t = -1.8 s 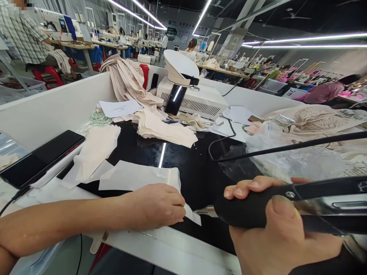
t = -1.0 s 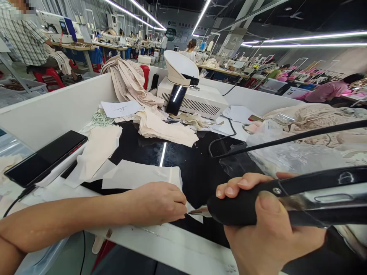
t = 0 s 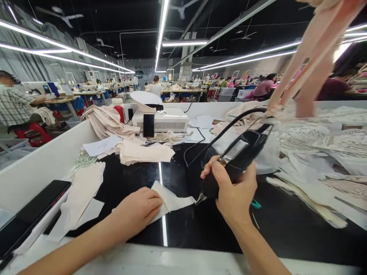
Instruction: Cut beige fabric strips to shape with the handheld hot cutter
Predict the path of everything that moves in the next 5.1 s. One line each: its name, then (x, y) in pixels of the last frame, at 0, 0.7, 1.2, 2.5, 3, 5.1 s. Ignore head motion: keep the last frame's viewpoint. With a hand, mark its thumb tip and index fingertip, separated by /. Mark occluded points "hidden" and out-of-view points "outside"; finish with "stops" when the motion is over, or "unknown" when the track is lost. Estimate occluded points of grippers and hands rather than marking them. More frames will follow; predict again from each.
black handheld hot cutter: (234, 160) (222, 158) (214, 160) (212, 169) (215, 167) hidden
beige fabric piece with seam: (165, 201) (146, 223) (144, 225) (150, 227) (151, 226) (153, 228)
left hand: (158, 207)/(161, 211) (171, 220)/(180, 204) (169, 224)/(176, 210) (171, 222)/(183, 207) (174, 227)/(183, 207) (156, 205)/(163, 207)
right hand: (207, 156)/(226, 162) (197, 159)/(211, 161) (189, 163)/(203, 164) (181, 171)/(198, 164) (184, 170)/(202, 163) unknown

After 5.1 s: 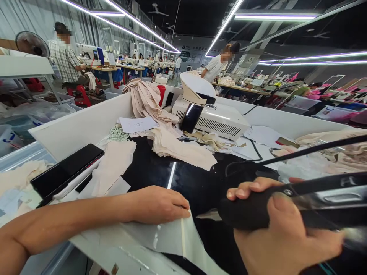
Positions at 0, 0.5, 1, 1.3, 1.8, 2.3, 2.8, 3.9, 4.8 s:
black handheld hot cutter: hidden (298, 200) (304, 210) (305, 210) (344, 233) (340, 230) (364, 254) outside outside
beige fabric piece with seam: (171, 235) (171, 239) (171, 238) (170, 237) (174, 244) (174, 245) (176, 246) (173, 208) (170, 214)
left hand: (180, 213)/(187, 218) (181, 216)/(188, 221) (178, 215)/(186, 221) (178, 214)/(184, 220) (192, 236)/(190, 230) (188, 238)/(189, 235) (185, 238)/(190, 237) (186, 239)/(189, 240) (192, 256)/(193, 251)

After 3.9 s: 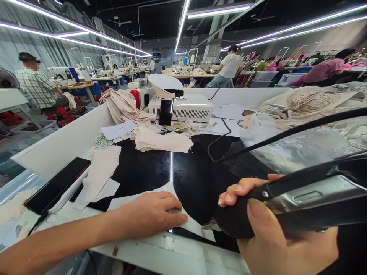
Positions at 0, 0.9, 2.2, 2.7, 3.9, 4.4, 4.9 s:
black handheld hot cutter: (292, 203) (274, 183) (348, 162) stops
beige fabric piece with seam: (163, 197) (161, 203) (172, 218) (175, 226) (161, 228) (144, 184) (156, 157)
left hand: (178, 220)/(182, 221) (184, 232)/(186, 229) (185, 185)/(178, 186) (173, 230)/(164, 199) (170, 182)/(154, 197) (141, 150)/(130, 170) (143, 127)/(133, 146)
right hand: (237, 184)/(267, 181) (220, 173)/(249, 169) (217, 210)/(194, 209) (195, 196)/(178, 189) (158, 196)/(156, 184) (158, 190)/(150, 184) (177, 162)/(170, 159)

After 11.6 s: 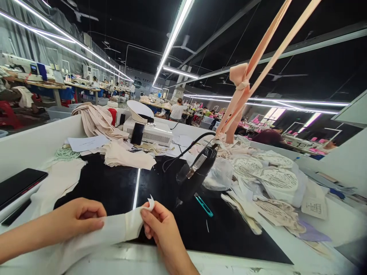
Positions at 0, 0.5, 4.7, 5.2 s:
black handheld hot cutter: (198, 171) (198, 171) (171, 199) (173, 202)
beige fabric piece with seam: (112, 231) (116, 211) (115, 204) (114, 203)
left hand: (112, 227)/(100, 233) (110, 202)/(121, 204) (135, 222)/(136, 236) (135, 226)/(137, 233)
right hand: (140, 206)/(139, 211) (126, 186)/(129, 189) (164, 192)/(172, 179) unknown

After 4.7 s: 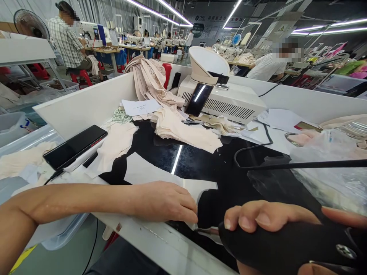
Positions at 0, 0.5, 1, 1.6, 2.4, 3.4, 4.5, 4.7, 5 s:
black handheld hot cutter: (292, 246) (292, 247) (291, 247) (342, 260) outside outside outside outside outside
beige fabric piece with seam: (163, 180) (162, 179) (160, 180) (162, 180) (162, 180) (164, 178) (136, 179) stops
left hand: (186, 212)/(187, 226) (187, 217)/(187, 222) (186, 217)/(187, 217) (184, 218)/(185, 214) (184, 217)/(186, 215) (179, 200)/(191, 206) (197, 217)/(197, 204) stops

